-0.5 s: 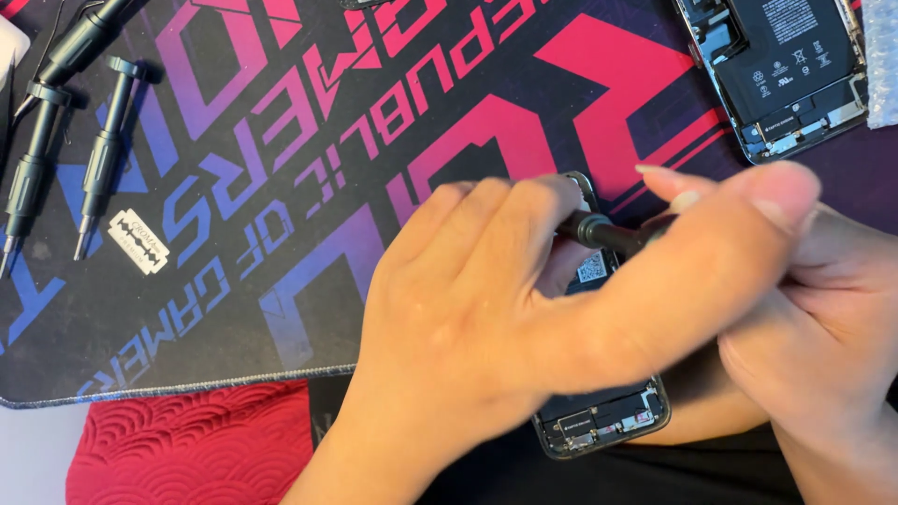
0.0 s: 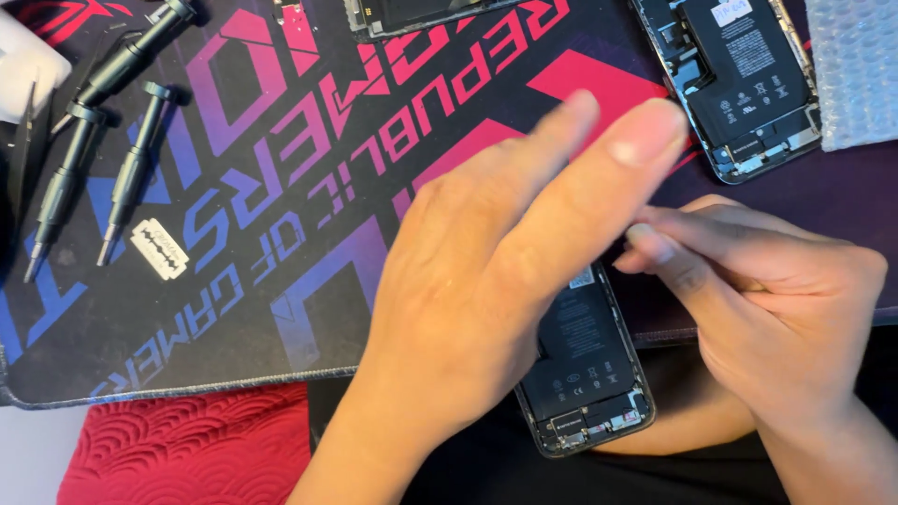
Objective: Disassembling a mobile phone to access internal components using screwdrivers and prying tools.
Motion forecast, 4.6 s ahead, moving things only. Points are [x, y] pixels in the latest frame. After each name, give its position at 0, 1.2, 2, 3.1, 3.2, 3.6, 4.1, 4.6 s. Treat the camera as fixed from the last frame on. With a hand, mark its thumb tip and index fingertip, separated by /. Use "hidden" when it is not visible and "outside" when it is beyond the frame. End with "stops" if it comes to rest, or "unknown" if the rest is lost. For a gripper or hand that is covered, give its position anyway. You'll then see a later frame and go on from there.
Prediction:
dark precision screwdriver: hidden [509, 237] [484, 256] [594, 265] [603, 266] [583, 257] [559, 246] [537, 236]
left hand: [613, 233]/[646, 138] [583, 265]/[420, 146] [558, 273]/[402, 182] [583, 299]/[595, 227] [589, 284]/[638, 242] [587, 252]/[606, 202] [594, 234]/[606, 136] [571, 247]/[541, 162]
right hand: [643, 250]/[638, 226] [590, 303]/[600, 274] [617, 309]/[607, 274] [672, 258]/[657, 240] [670, 279]/[667, 240] [643, 266]/[650, 252] [690, 201]/[667, 193] [658, 216]/[643, 204]

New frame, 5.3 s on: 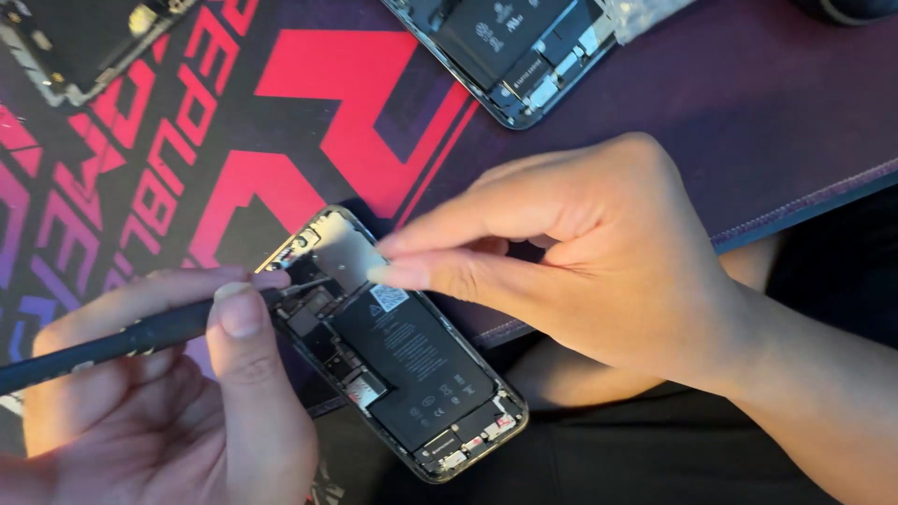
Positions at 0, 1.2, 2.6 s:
dark precision screwdriver: [140, 337] [100, 395] [247, 322]
left hand: [239, 301]/[192, 301] [237, 338]/outside [330, 317]/[182, 257]
right hand: [420, 280]/[401, 251] [430, 322]/[397, 302] [445, 311]/[435, 278]

